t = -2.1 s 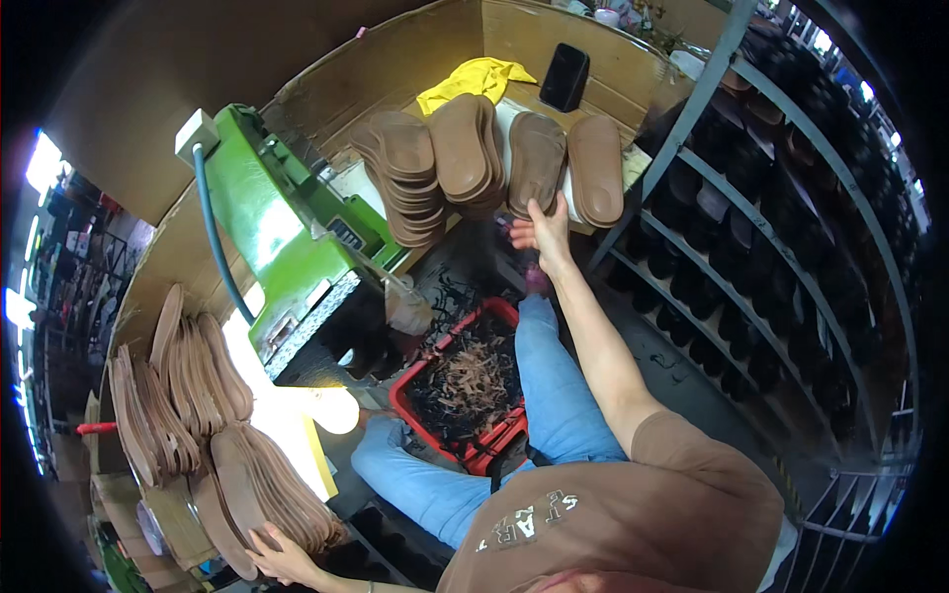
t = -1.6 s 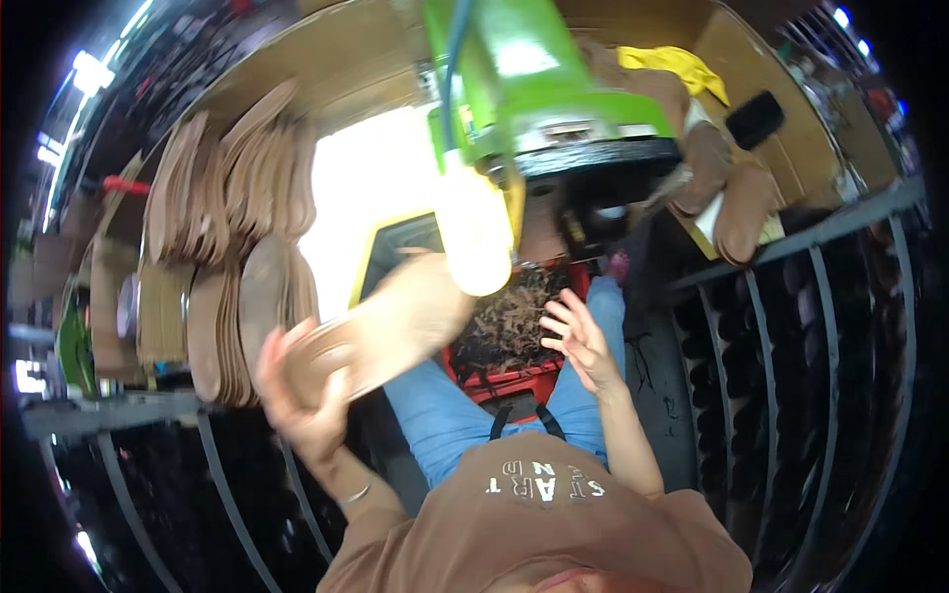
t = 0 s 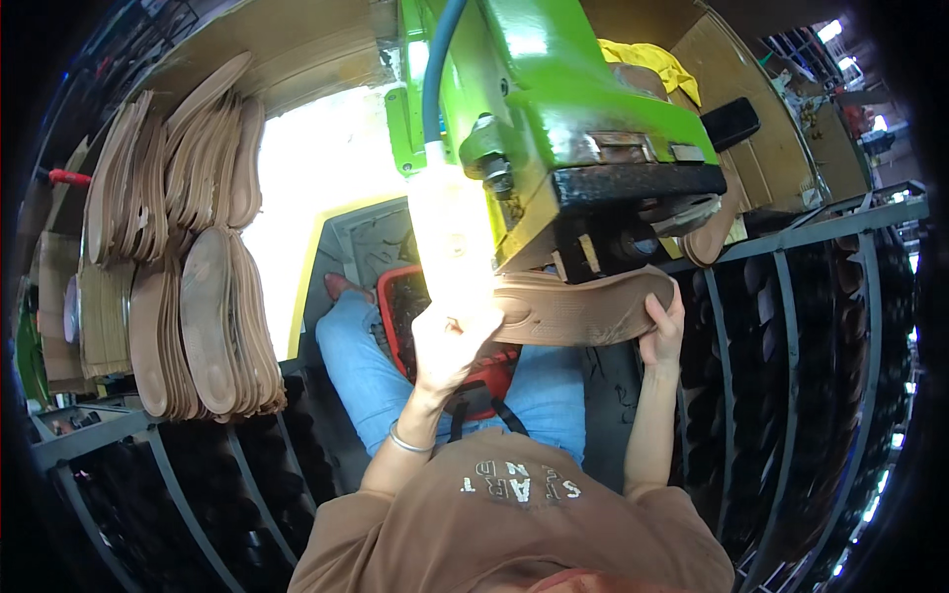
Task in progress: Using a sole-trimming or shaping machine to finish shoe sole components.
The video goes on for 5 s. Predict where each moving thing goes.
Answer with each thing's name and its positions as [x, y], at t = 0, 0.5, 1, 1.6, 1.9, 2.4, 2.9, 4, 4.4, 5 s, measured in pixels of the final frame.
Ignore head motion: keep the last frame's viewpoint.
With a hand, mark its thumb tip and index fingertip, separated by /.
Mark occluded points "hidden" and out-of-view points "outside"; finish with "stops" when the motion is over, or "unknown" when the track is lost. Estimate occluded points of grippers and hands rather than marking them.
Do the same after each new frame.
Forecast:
brown shoe sole: [571, 310] [546, 300] [450, 346] [481, 315] [435, 339] [503, 345] [557, 339] [570, 326] [547, 313] [570, 335]
left hand: [498, 317]/[485, 286] [463, 318]/[450, 289] [358, 369]/[350, 343] [398, 320]/[390, 288] [333, 358]/[323, 327] [507, 308]/[501, 285] [509, 317]/[494, 280] [511, 289]/[500, 276] [469, 313]/[460, 304] [531, 286]/[525, 288]
right hand: [648, 297]/[651, 274] [638, 234]/[641, 217] [545, 280]/[550, 249] [594, 261]/[601, 245] [535, 283]/[545, 262] [518, 302]/[537, 276] [614, 392]/[622, 367] [640, 351]/[635, 332] [643, 283]/[642, 267] [610, 385]/[605, 359]

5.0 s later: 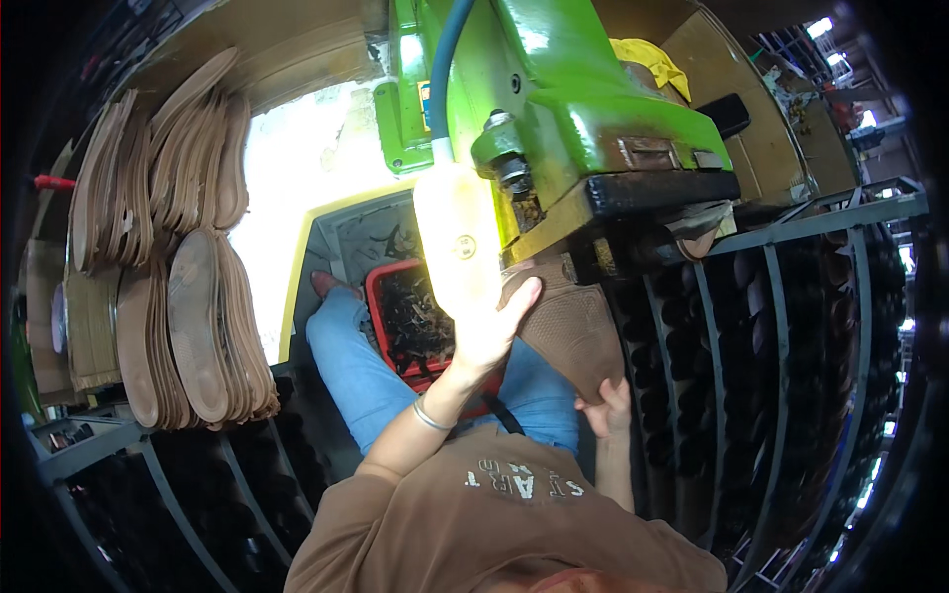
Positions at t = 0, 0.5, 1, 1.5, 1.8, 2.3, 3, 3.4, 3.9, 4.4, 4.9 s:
brown shoe sole: [568, 332] [544, 311] [443, 344] [516, 351] [732, 196] [683, 156] stops
brown sole with grey smudges: [194, 325] [194, 325] [194, 325] [194, 325] [194, 311] [189, 350] [522, 346] [561, 327] [482, 323] [464, 343] [505, 321]
left hand: [529, 284]/[522, 285] [461, 309]/[453, 287] [359, 355]/[353, 343] [506, 403]/[501, 377] [222, 368]/[194, 370] [190, 418]/[162, 422] [522, 290]/[520, 284] [496, 305]/[492, 288] [387, 333]/[373, 306] [414, 384]/[410, 356] [490, 314]/[478, 297]
right hand: [606, 380]/[599, 354] [632, 269]/[632, 251] [508, 305]/[514, 264] [509, 309]/[523, 295] [770, 271]/[777, 261] [585, 239]/[595, 223] [512, 413]/[510, 385] [633, 351]/[636, 323] [593, 285]/[601, 257] [519, 291]/[521, 259] [552, 270]/[561, 260]

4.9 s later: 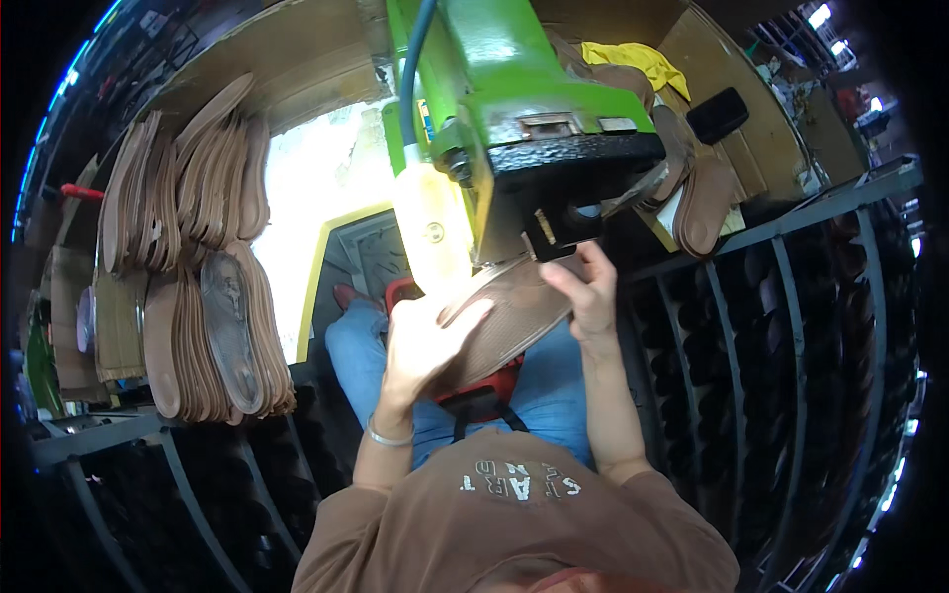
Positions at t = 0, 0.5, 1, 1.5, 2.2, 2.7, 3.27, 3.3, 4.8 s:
brown sole with grey smudges: [504, 319] [509, 324] [539, 340] [522, 327] [575, 283] [457, 298] [466, 279] [466, 278] [492, 328]
left hand: [487, 310]/[476, 295] [499, 290]/[487, 274] [493, 319]/[485, 301] [501, 295]/[491, 291] [505, 303]/[499, 278] [390, 335]/[383, 310] [486, 307]/[451, 266] [487, 304]/[451, 265] [482, 353]/[463, 337]
right hand: [546, 268]/[555, 258] [501, 343]/[508, 309] [579, 414]/[579, 397] [515, 418]/[512, 391] [680, 270]/[677, 255] [571, 253]/[567, 231] [571, 263]/[578, 244] [576, 260]/[583, 241] [477, 297]/[510, 268]

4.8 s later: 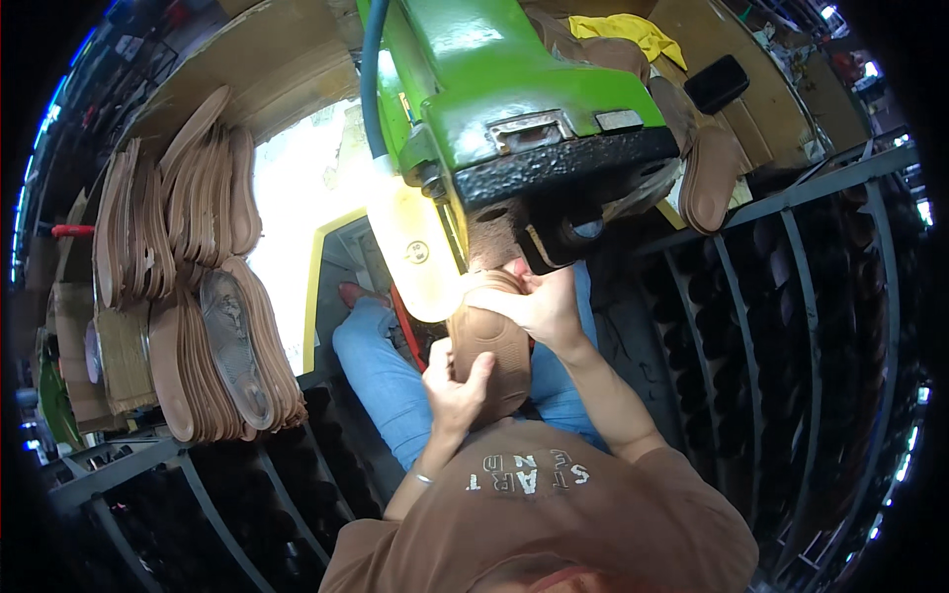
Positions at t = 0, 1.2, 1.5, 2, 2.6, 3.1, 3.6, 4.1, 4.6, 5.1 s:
brown sole with grey smudges: [491, 344] [772, 190] [704, 187] stops
brown sole with black stains: [236, 348] [232, 336] [231, 360] [512, 355] [573, 333] [505, 300] [425, 354] [451, 332] [490, 360] [547, 344]
left hand: [487, 353]/[467, 337] [250, 373]/[218, 385] [268, 403]/[232, 403] [464, 350]/[444, 306] [522, 305]/[512, 278] [445, 320]/[435, 294] [356, 393]/[353, 367] [388, 341]/[378, 316] [497, 349]/[491, 312] [494, 313]/[486, 313]
right hand: [477, 299]/[509, 266] [698, 205]/[724, 210] [668, 230]/[685, 225] [583, 357]/[576, 326] [640, 361]/[645, 323] [618, 231]/[619, 196] [505, 290]/[502, 248] [572, 251]/[578, 231] [498, 293]/[504, 267] [601, 419]/[596, 391]

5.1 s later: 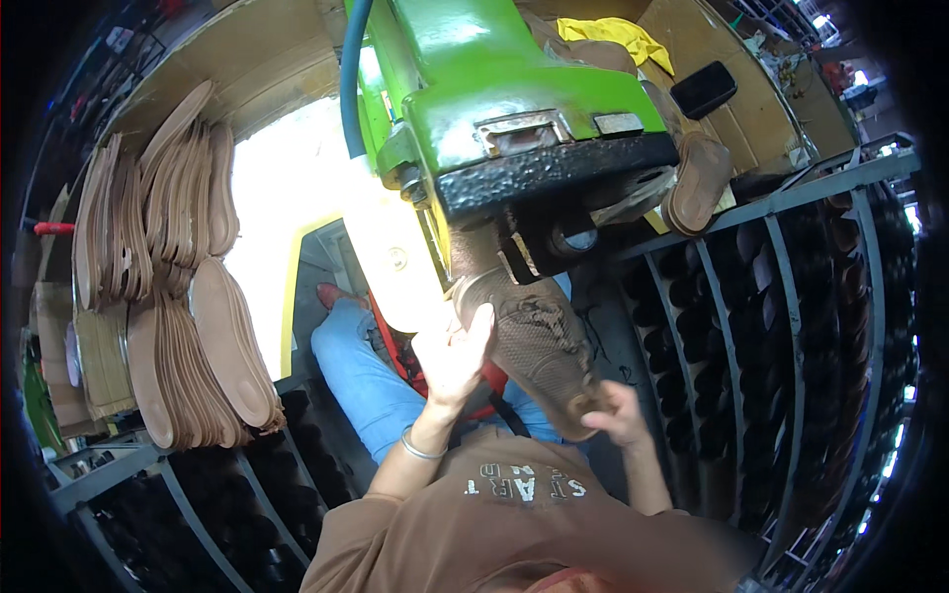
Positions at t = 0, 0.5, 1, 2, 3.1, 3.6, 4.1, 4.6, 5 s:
brown sole with black stains: [534, 348] [516, 313] [522, 339] [423, 342] [684, 139] [669, 127] stops
brown shoe sole: [231, 341] [231, 341] [231, 341] [231, 341] [228, 347] [501, 348] [535, 346] [537, 300] [453, 337]
left hand: [479, 316]/[470, 316] [449, 324]/[437, 304] [498, 284]/[492, 282] [347, 370]/[341, 365] [244, 395]/[216, 398] [460, 349]/[454, 285] [497, 305]/[492, 287] [463, 319]/[452, 301] [368, 370]/[363, 341]
right hand: [586, 423]/[580, 395] [625, 302]/[621, 277] [575, 403]/[572, 373] [503, 300]/[501, 263] [655, 176]/[670, 181] [541, 388]/[541, 355] [580, 404]/[576, 371] [634, 263]/[640, 239] [557, 280]/[568, 253]

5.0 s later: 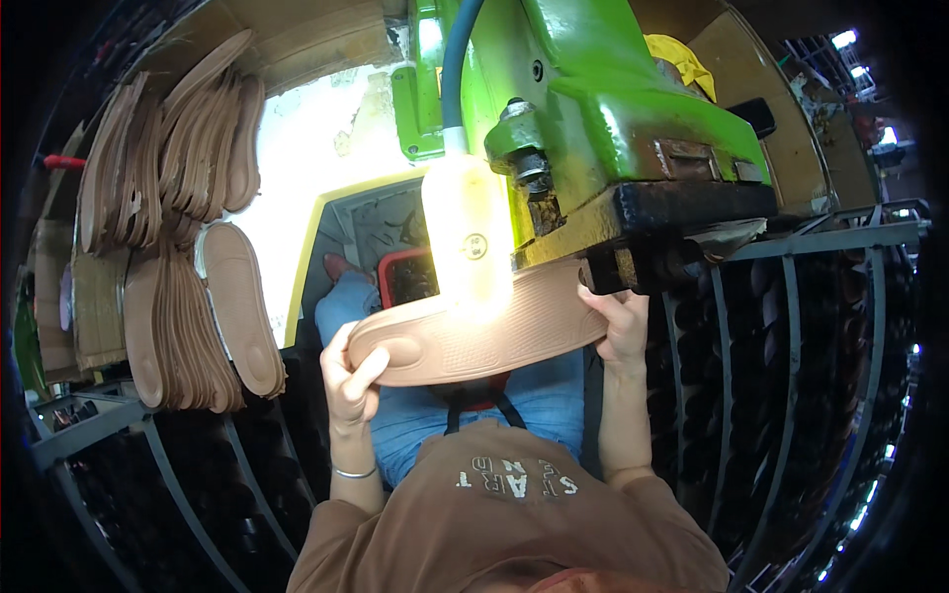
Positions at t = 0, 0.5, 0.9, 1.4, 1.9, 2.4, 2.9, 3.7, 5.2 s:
brown shoe sole: [474, 329] [502, 329] [483, 354] [520, 345] [601, 323] [539, 351] [556, 349] [474, 318] [482, 314]
left hand: [379, 352]/[376, 320] [507, 317]/[505, 285] [479, 328]/[475, 308] [512, 309]/[506, 281] [546, 320]/[532, 269] [504, 295]/[502, 298] [515, 300]/[512, 281] [376, 328]/[371, 304] [479, 314]/[448, 273]
right hand: [587, 286]/[600, 261] [546, 279]/[559, 260] [528, 283]/[539, 265] [510, 418]/[508, 390] [676, 337]/[678, 324] [562, 419]/[562, 390] [591, 426]/[590, 393] [584, 272]/[589, 240] [583, 267]/[590, 258]

